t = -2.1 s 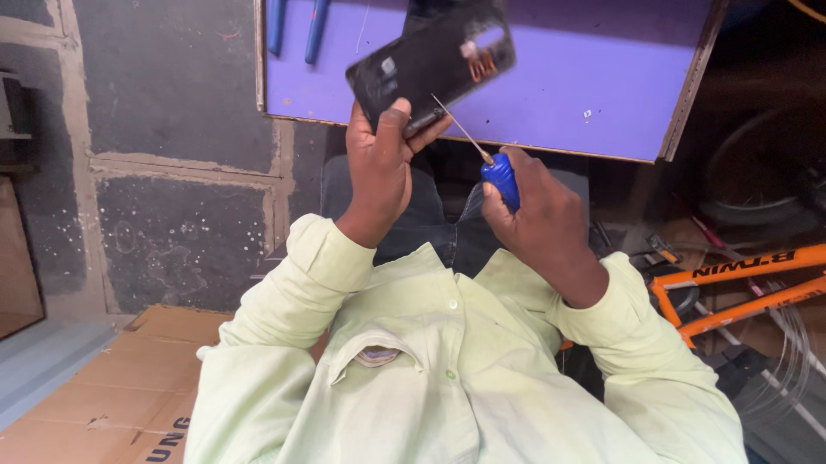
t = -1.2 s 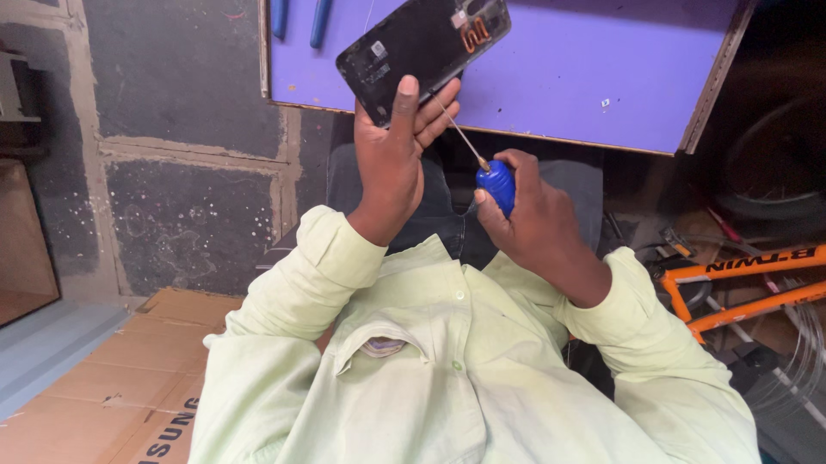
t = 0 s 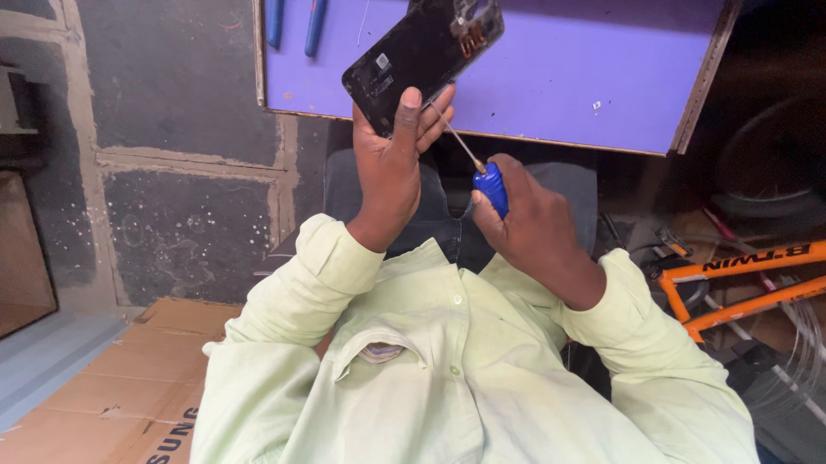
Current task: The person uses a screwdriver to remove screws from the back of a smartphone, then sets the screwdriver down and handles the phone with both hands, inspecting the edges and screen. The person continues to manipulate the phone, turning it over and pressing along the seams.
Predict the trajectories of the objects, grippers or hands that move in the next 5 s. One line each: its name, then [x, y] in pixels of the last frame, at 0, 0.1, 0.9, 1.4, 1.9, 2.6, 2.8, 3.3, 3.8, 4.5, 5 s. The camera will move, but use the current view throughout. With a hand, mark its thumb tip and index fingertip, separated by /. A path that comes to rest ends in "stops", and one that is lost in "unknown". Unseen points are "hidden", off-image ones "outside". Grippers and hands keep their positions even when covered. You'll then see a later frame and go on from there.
black phone panel with orange flex cable: [423, 61] [425, 63] [496, 72] [529, 114] [522, 107] [512, 104] [514, 104] [389, 12] outside outside outside
blue electric screwdriver tool: [489, 186] [493, 182] [611, 167] [637, 161] [634, 164] [631, 164] [632, 163] [660, 139] [630, 160] [688, 153] [677, 153]
left hand: [410, 99]/[396, 69] [412, 98]/[400, 71] [436, 109]/[424, 108] [465, 133]/[461, 130] [466, 134]/[459, 133] [455, 123]/[447, 126] [459, 123]/[450, 126] [300, 63]/[329, 48] outside [521, 276]/[523, 216] [531, 336]/[559, 313]
right hand: [476, 197]/[492, 160] [479, 191]/[494, 155] [621, 158]/[616, 126] [644, 157]/[645, 122] [638, 166]/[643, 126] [631, 167]/[637, 127] [634, 165]/[641, 124] [713, 120]/[685, 84] [660, 135]/[648, 103] [735, 135]/[719, 92] [719, 125]/[713, 88]

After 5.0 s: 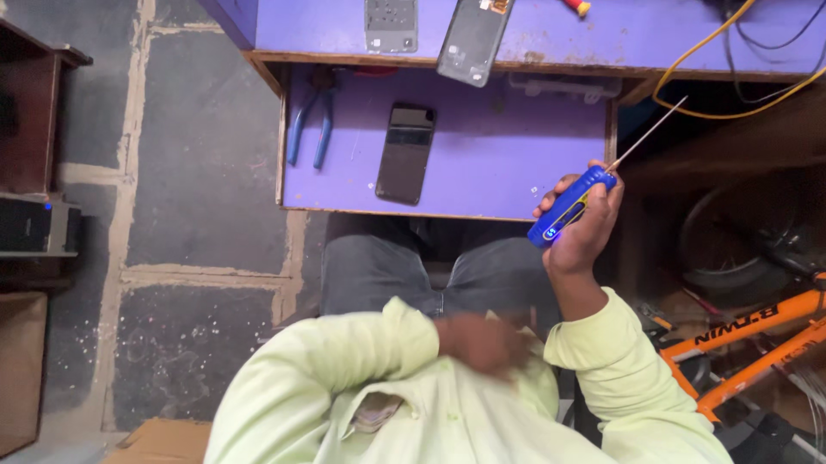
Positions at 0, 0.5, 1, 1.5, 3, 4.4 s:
blue electric screwdriver tool: [576, 204] [544, 200] [511, 188] [466, 142] [466, 159] [466, 159]
black smartphone with blue edges: [405, 153] [405, 153] [405, 153] [397, 159] [440, 186] [424, 187]
left hand: [519, 392]/[542, 369] [506, 298]/[505, 276] [423, 187]/[369, 138] [426, 186]/[366, 142] [441, 200]/[429, 166] [413, 198]/[407, 169]
right hand: [602, 185]/[594, 164] [550, 174]/[544, 168] [498, 195]/[515, 170] [457, 151]/[476, 119] [475, 184]/[463, 169] [479, 211]/[499, 193]

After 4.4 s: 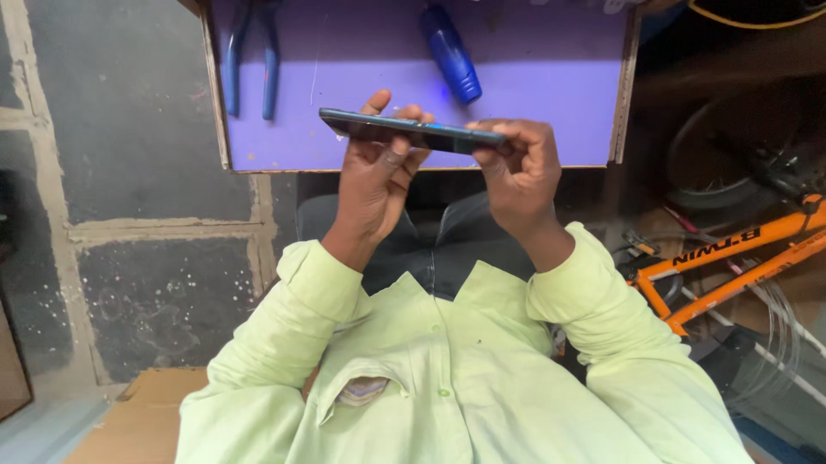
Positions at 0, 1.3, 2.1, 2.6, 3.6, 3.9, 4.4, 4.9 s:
left hand: [396, 139]/[387, 99] [392, 135]/[401, 109] [407, 140]/[404, 100] [409, 141]/[412, 106] [408, 137]/[422, 119] [409, 137]/[421, 119] [414, 139]/[411, 104] [409, 135]/[407, 105]
right hand: [478, 152]/[501, 128] [453, 175]/[448, 166] [456, 175]/[453, 171] [454, 180]/[451, 176] [453, 174]/[448, 170] stops

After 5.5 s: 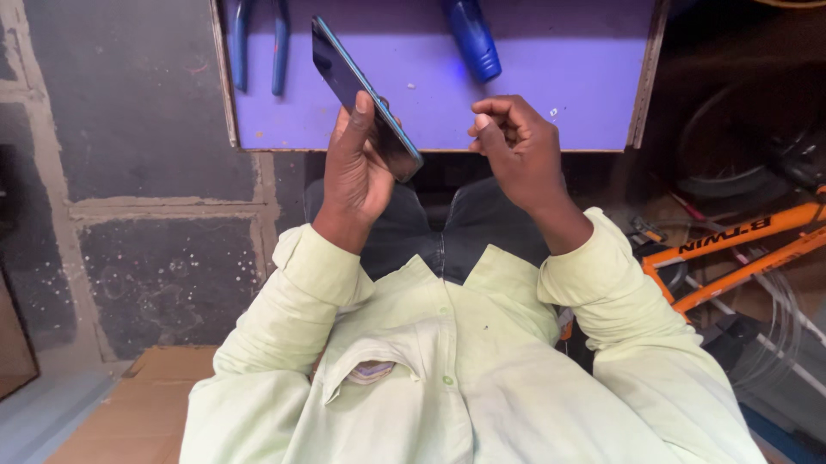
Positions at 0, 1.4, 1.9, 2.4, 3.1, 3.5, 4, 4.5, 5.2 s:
blue electric screwdriver tool: [471, 36] [604, 55] [618, 78] [645, 85] [641, 93] [630, 99] [655, 98] [659, 118] [612, 142]
black smartphone with blue edges: [365, 98] [348, 96] [356, 116] [364, 120] [368, 111] [380, 114] [379, 116] [378, 122] [375, 116]
left hand: [360, 100]/[376, 85] [351, 97]/[347, 65] [363, 123]/[347, 76] [379, 129]/[356, 80] [388, 131]/[358, 73] [399, 135]/[372, 77] [399, 133]/[374, 83] [403, 142]/[375, 81] [398, 143]/[374, 87]
right hand: [482, 119]/[478, 108] [638, 33]/[592, 32] [600, 58]/[576, 40] [593, 73]/[584, 30] [569, 92]/[584, 34] [546, 105]/[574, 36] [580, 105]/[584, 47] [576, 129]/[590, 67] [558, 155]/[578, 97]

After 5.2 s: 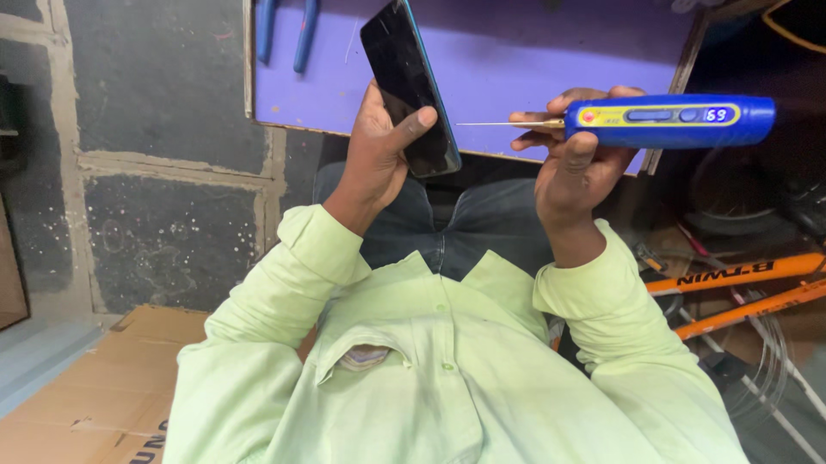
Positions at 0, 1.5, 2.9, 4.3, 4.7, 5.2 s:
blue electric screwdriver tool: [658, 121] [641, 113] [638, 104] [662, 184] [655, 178] [652, 174]
black smartphone with blue edges: [410, 88] [411, 95] [407, 98] [420, 111] stops
left hand: [431, 116]/[411, 60] [437, 120]/[409, 57] [436, 122]/[405, 60] [429, 130]/[426, 70] [430, 132]/[423, 73] [429, 131]/[415, 72]
right hand: [587, 144]/[611, 93] [574, 150]/[606, 90] [549, 141]/[577, 96] [582, 219]/[635, 138] [572, 212]/[626, 138] [554, 205]/[608, 143]

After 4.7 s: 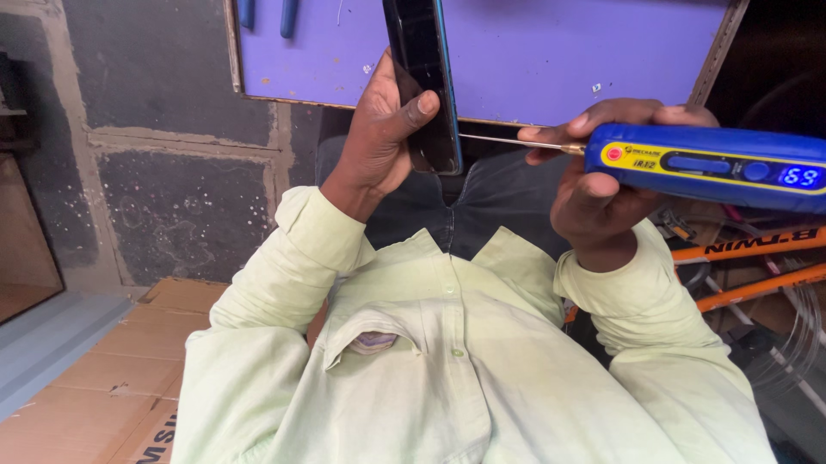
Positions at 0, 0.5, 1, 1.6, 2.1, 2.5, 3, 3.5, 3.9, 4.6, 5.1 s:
blue electric screwdriver tool: [703, 165] [699, 161] [664, 226] [505, 248] [616, 36] outside [512, 26] [512, 26] [512, 26] [496, 56] [446, 16]
black smartphone with blue edges: [423, 77] [420, 73] [418, 67] [387, 55] [354, 28] [368, 41] [376, 45] [387, 52] [401, 47] [367, 45] [374, 33]
left hand: [434, 100]/[428, 29] [434, 99]/[420, 28] [444, 97]/[397, 14] [422, 68]/[345, 7] [372, 46]/outside [378, 49]/[358, 6] [391, 57]/[368, 21] [404, 63]/[383, 27] [417, 58]/[403, 24] [374, 55]/[360, 15] [386, 58]/[373, 11]
right hand: [596, 193]/[666, 103] [574, 185]/[644, 109] [512, 211]/[592, 155] [455, 190]/[489, 219] [576, 11]/[561, 11] outside outside [472, 47]/[466, 32] [463, 59]/[451, 53] [486, 61]/[525, 40] [473, 35]/[495, 11]

